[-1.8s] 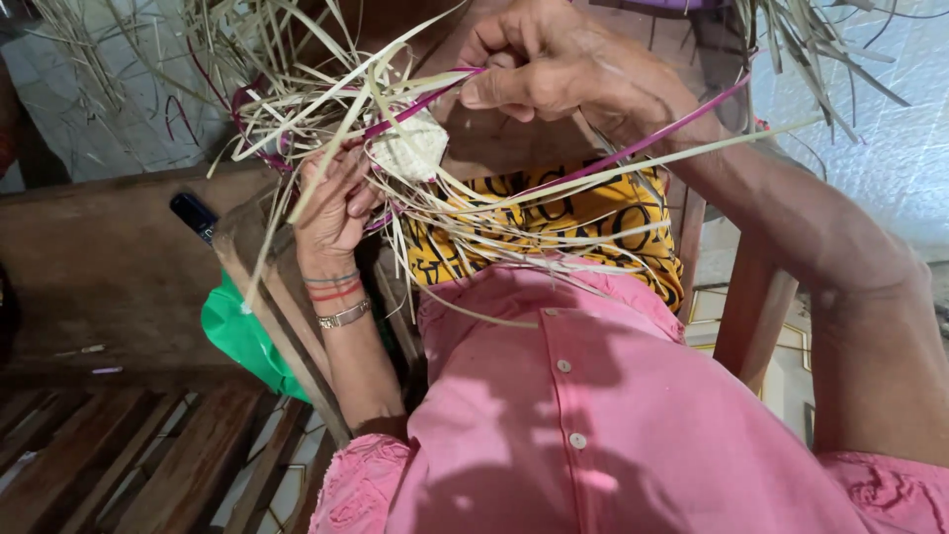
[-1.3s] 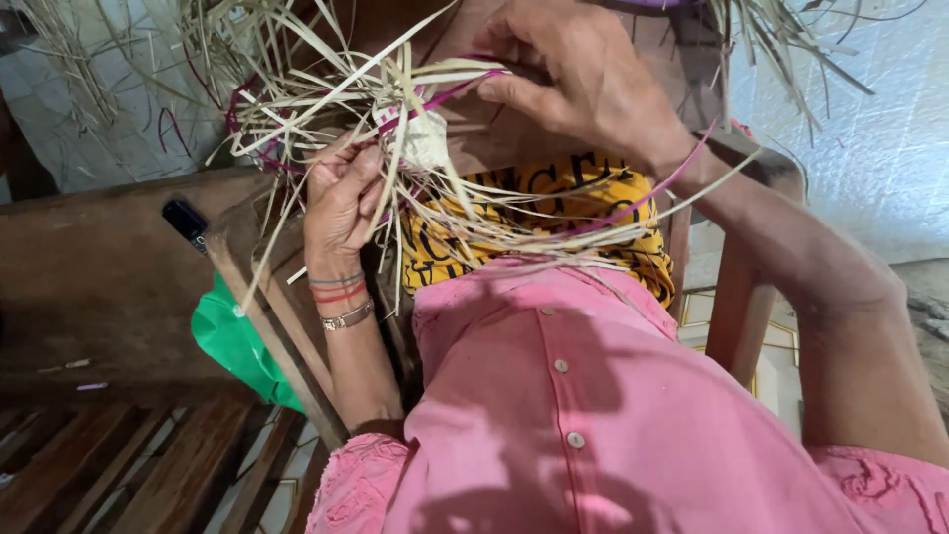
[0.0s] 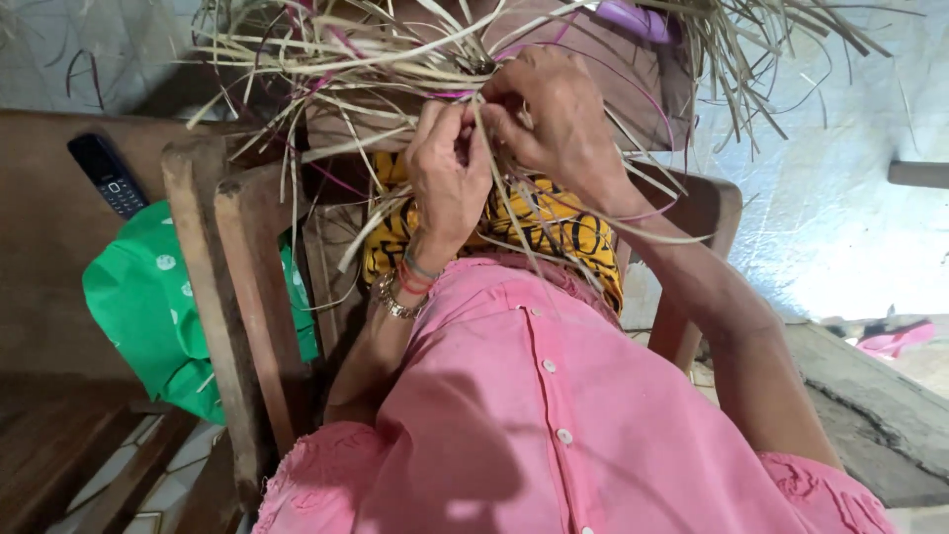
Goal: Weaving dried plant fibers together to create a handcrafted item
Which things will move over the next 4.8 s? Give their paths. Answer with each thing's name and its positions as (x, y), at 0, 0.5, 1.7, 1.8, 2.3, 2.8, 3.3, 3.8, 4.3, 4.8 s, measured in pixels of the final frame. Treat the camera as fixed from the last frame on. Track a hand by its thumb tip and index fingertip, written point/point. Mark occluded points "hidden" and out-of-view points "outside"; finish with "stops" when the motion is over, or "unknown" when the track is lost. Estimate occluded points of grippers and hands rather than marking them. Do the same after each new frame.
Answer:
woven piece of straw and magenta fiber strips: (466, 89) (472, 95) (481, 98) (480, 100) (485, 102) (500, 103) (490, 126) (487, 134) (489, 140) (492, 139)
left hand: (472, 127)/(478, 120) (476, 138)/(477, 133) (483, 125)/(477, 144) (486, 121)/(471, 148) (489, 125)/(498, 123) (489, 116)/(503, 124) (503, 138)/(491, 147) (484, 150)/(477, 147) (496, 146)/(488, 159) (492, 147)/(487, 144)
right hand: (485, 107)/(493, 102) (480, 123)/(497, 116) (506, 134)/(501, 104) (503, 116)/(497, 99) (504, 103)/(502, 94) (527, 105)/(525, 105) (522, 144)/(515, 126) (516, 168)/(518, 173) (519, 130)/(517, 139) (518, 127)/(512, 117)

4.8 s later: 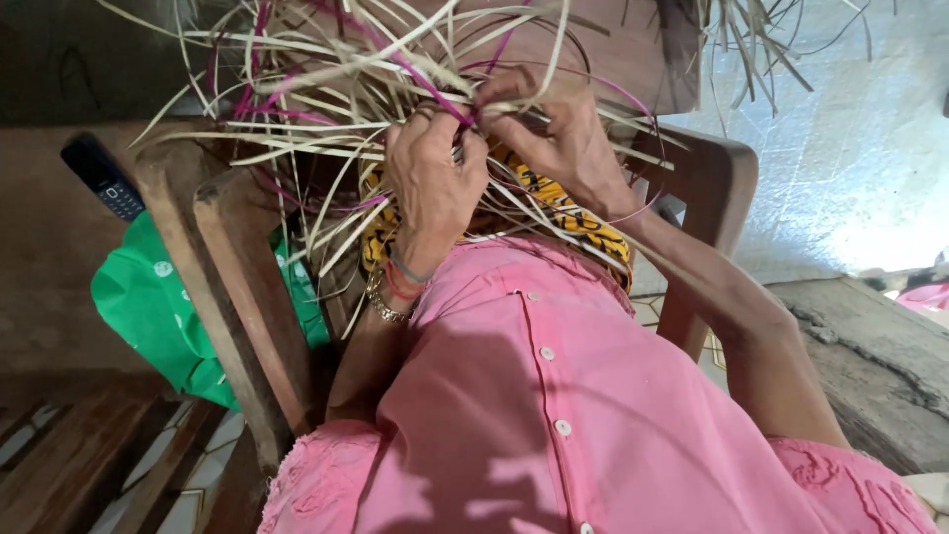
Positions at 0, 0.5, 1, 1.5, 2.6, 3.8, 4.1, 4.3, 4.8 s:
woven piece of straw and magenta fiber strips: (463, 125) (460, 124) (443, 184) (421, 195) (419, 202) (431, 196) stops
left hand: (467, 132)/(462, 128) (459, 120)/(456, 125) (461, 202)/(445, 211) (439, 208)/(430, 233) (430, 202)/(425, 206) (436, 208)/(431, 208) (438, 204)/(436, 212) (444, 203)/(443, 200) (437, 200)/(438, 203)
right hand: (484, 113)/(478, 101) (497, 135)/(501, 146) (459, 176)/(452, 180) (571, 126)/(508, 111) (441, 197)/(434, 190) (448, 191)/(446, 185) (451, 190)/(451, 186) stops

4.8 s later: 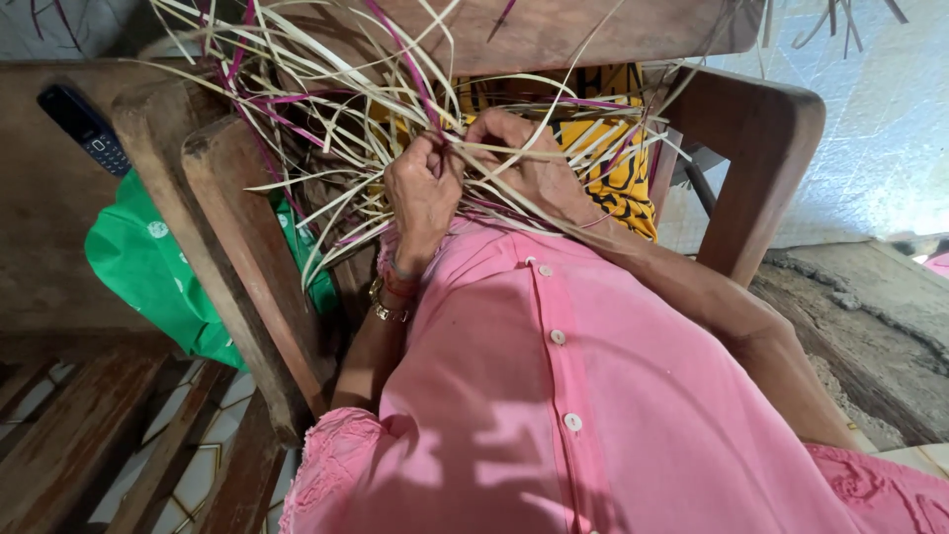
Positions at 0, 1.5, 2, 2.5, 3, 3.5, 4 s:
woven piece of straw and magenta fiber strips: (445, 148) (450, 162) (456, 165) (464, 171) (459, 174) (459, 170) (453, 170)
left hand: (449, 154)/(450, 157) (440, 175)/(446, 172) (453, 180)/(457, 176) (464, 183)/(466, 178) (450, 185)/(455, 177) (466, 180)/(457, 183) (453, 182)/(452, 180)
right hand: (466, 149)/(466, 145) (488, 179)/(472, 171) (469, 160)/(472, 164) (475, 203)/(473, 202) (478, 200)/(485, 203) (481, 146)/(477, 145) (478, 168)/(479, 175)

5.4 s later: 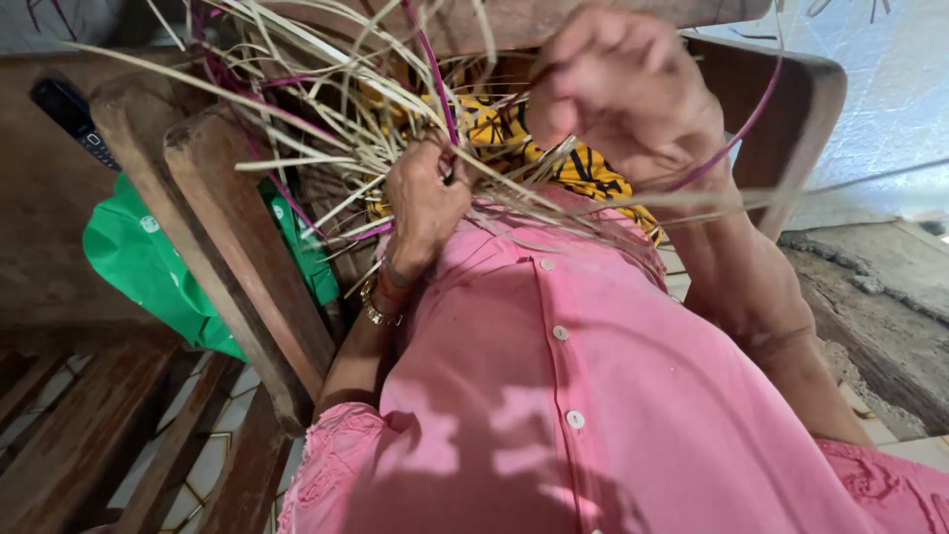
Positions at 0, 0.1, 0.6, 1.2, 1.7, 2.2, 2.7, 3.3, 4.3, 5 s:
woven piece of straw and magenta fiber strips: (445, 151) (444, 143) (444, 134) (443, 132) (445, 132) (444, 133) (442, 132) (444, 139) (452, 138) (440, 133)
left hand: (459, 163)/(451, 171) (449, 153)/(447, 158) (449, 151)/(450, 142) (445, 147)/(444, 137) (437, 146)/(445, 137) (440, 145)/(445, 140) (443, 140)/(446, 134) (448, 155)/(448, 148) (454, 141)/(452, 152) (446, 160)/(449, 160)
right hand: (562, 73)/(546, 78) (561, 55)/(545, 94) (479, 129)/(467, 126) (461, 132)/(464, 133) (457, 137)/(455, 131) (457, 136)/(454, 131) (450, 142)/(452, 136) (460, 166)/(476, 169) (443, 275)/(456, 286) (460, 164)/(437, 139)

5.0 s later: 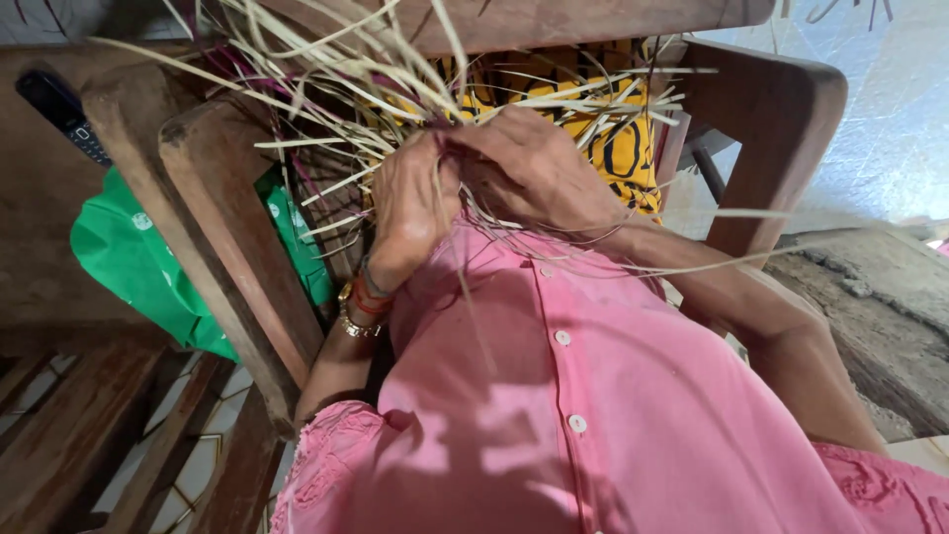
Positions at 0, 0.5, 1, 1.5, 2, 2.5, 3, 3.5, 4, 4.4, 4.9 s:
woven piece of straw and magenta fiber strips: (448, 136) (457, 139) (466, 140) (458, 136) (455, 136) (457, 123) (462, 135) (470, 143) (454, 137) stops
left hand: (451, 163)/(454, 163) (457, 160)/(461, 152) (473, 164)/(470, 158) (466, 154)/(469, 152) (454, 148)/(464, 152) (470, 144)/(465, 126) (463, 148)/(466, 149) (481, 150)/(473, 143) (430, 157)/(450, 158) (431, 175)/(440, 158) (444, 164)/(452, 145)
right hand: (469, 167)/(446, 142) (475, 178)/(480, 174) (478, 154)/(480, 160) (477, 137)/(464, 119) (480, 161)/(478, 167) (478, 145)/(464, 120) (475, 149)/(484, 149) (461, 253)/(458, 249) (479, 165)/(458, 149) (457, 166)/(451, 155) (459, 146)/(456, 136)

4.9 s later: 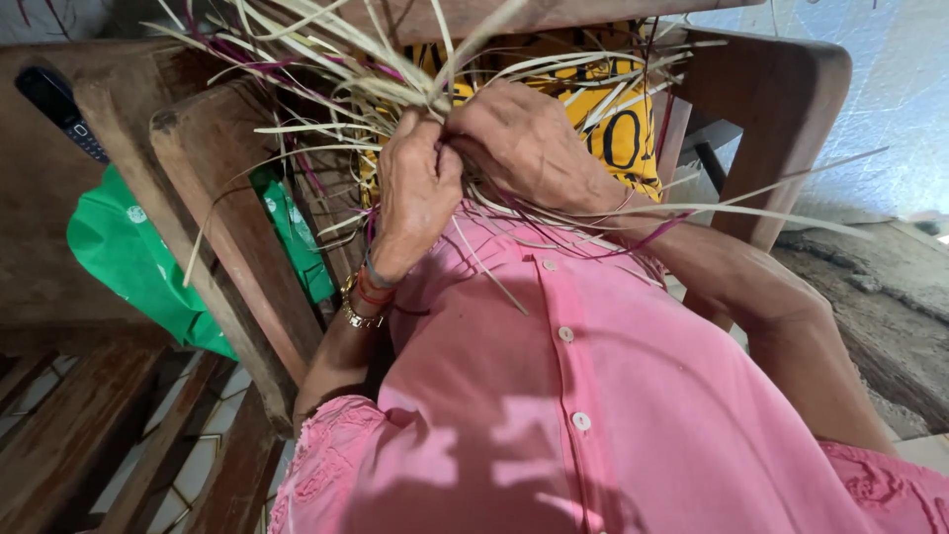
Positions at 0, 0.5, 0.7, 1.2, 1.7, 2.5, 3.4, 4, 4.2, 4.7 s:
woven piece of straw and magenta fiber strips: (445, 122) (453, 132) (459, 134) (465, 133) (470, 126) (461, 126) (463, 141) (461, 146) (453, 140) (456, 139)
left hand: (442, 154)/(450, 135) (437, 135)/(452, 133) (452, 138)/(453, 141) (456, 146)/(466, 135) (472, 146)/(470, 142) (460, 132)/(451, 151) (466, 139)/(465, 153) (463, 152)/(465, 161) (449, 150)/(450, 151) (447, 148)/(455, 141)
right hand: (455, 132)/(452, 122) (470, 134)/(474, 140) (478, 142)/(476, 147) (490, 149)/(482, 141) (480, 130)/(489, 150) (481, 158)/(488, 157) (431, 242)/(443, 244) (423, 273)/(437, 273) (457, 192)/(430, 194) (473, 166)/(473, 163)

